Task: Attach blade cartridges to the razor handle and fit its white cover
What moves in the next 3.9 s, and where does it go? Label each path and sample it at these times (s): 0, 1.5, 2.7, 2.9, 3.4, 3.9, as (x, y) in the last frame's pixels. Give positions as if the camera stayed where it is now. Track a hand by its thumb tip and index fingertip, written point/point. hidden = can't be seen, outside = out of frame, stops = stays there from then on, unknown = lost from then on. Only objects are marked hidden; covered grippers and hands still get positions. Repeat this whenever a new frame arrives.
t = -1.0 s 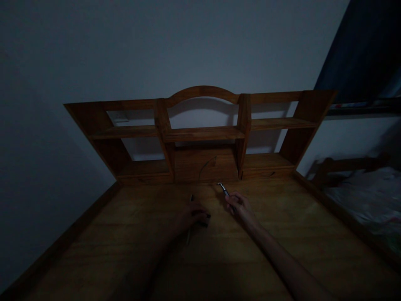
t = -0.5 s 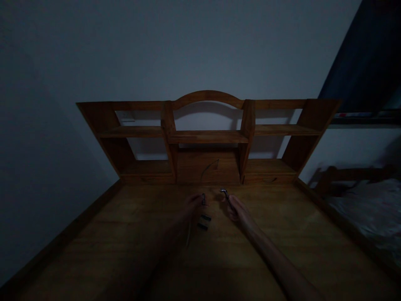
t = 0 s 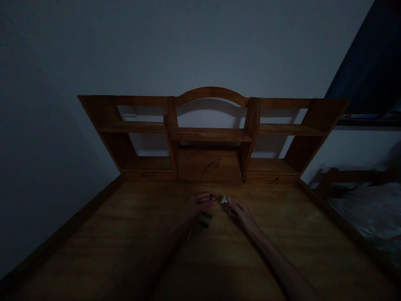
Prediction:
dark blade cartridge: (211, 197) (217, 202) (217, 206) stops
left hand: (213, 202)/(213, 195) (216, 207)/(219, 196) (215, 210)/(219, 199) stops
right hand: (229, 200)/(228, 208) (225, 207)/(230, 217) stops

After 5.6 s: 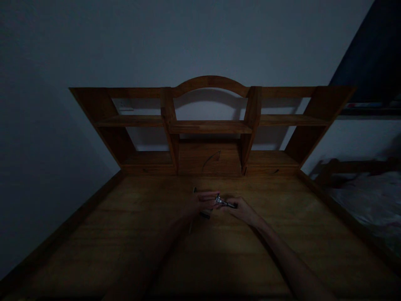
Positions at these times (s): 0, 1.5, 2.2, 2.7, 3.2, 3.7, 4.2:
silver and black razor handle: hidden (226, 202) (226, 199) (226, 196) (233, 190) (236, 198) (257, 190)
dark blade cartridge: (217, 199) (215, 199) (212, 195) (212, 194) (228, 176) (229, 180) (246, 171)
left hand: (216, 202)/(219, 192) (215, 198)/(217, 193) (212, 194)/(213, 192) (210, 191)/(214, 188) (204, 187)/(205, 187) (210, 221)/(214, 206) unknown

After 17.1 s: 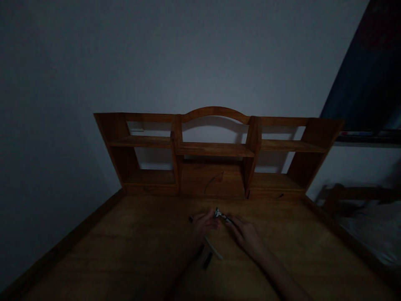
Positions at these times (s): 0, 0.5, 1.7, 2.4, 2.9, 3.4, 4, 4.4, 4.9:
silver and black razor handle: (226, 218) (229, 219) (228, 227) (231, 228) (234, 223) (239, 219) (240, 216) (237, 219) (236, 220)
dark blade cartridge: (216, 212) (219, 210) (218, 216) (222, 224) (215, 216) (211, 214) (207, 213) stops
right hand: (231, 224)/(225, 217) (231, 224)/(226, 221) (229, 232)/(230, 235) (231, 227)/(229, 237) (233, 223)/(233, 232) (239, 215)/(235, 225) (241, 214)/(237, 223) (237, 216)/(234, 224) (235, 217)/(232, 224)

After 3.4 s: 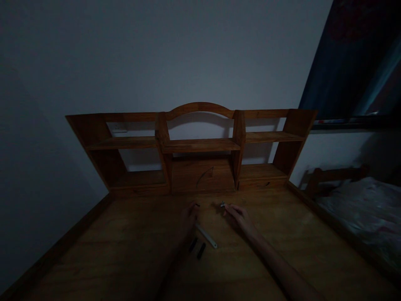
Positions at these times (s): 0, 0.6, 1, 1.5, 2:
silver and black razor handle: (229, 209) (229, 207) (227, 210) (226, 211) (206, 207)
right hand: (228, 206)/(226, 215) (230, 204)/(227, 214) (226, 207)/(224, 215) (224, 208)/(223, 215) (205, 213)/(201, 209)

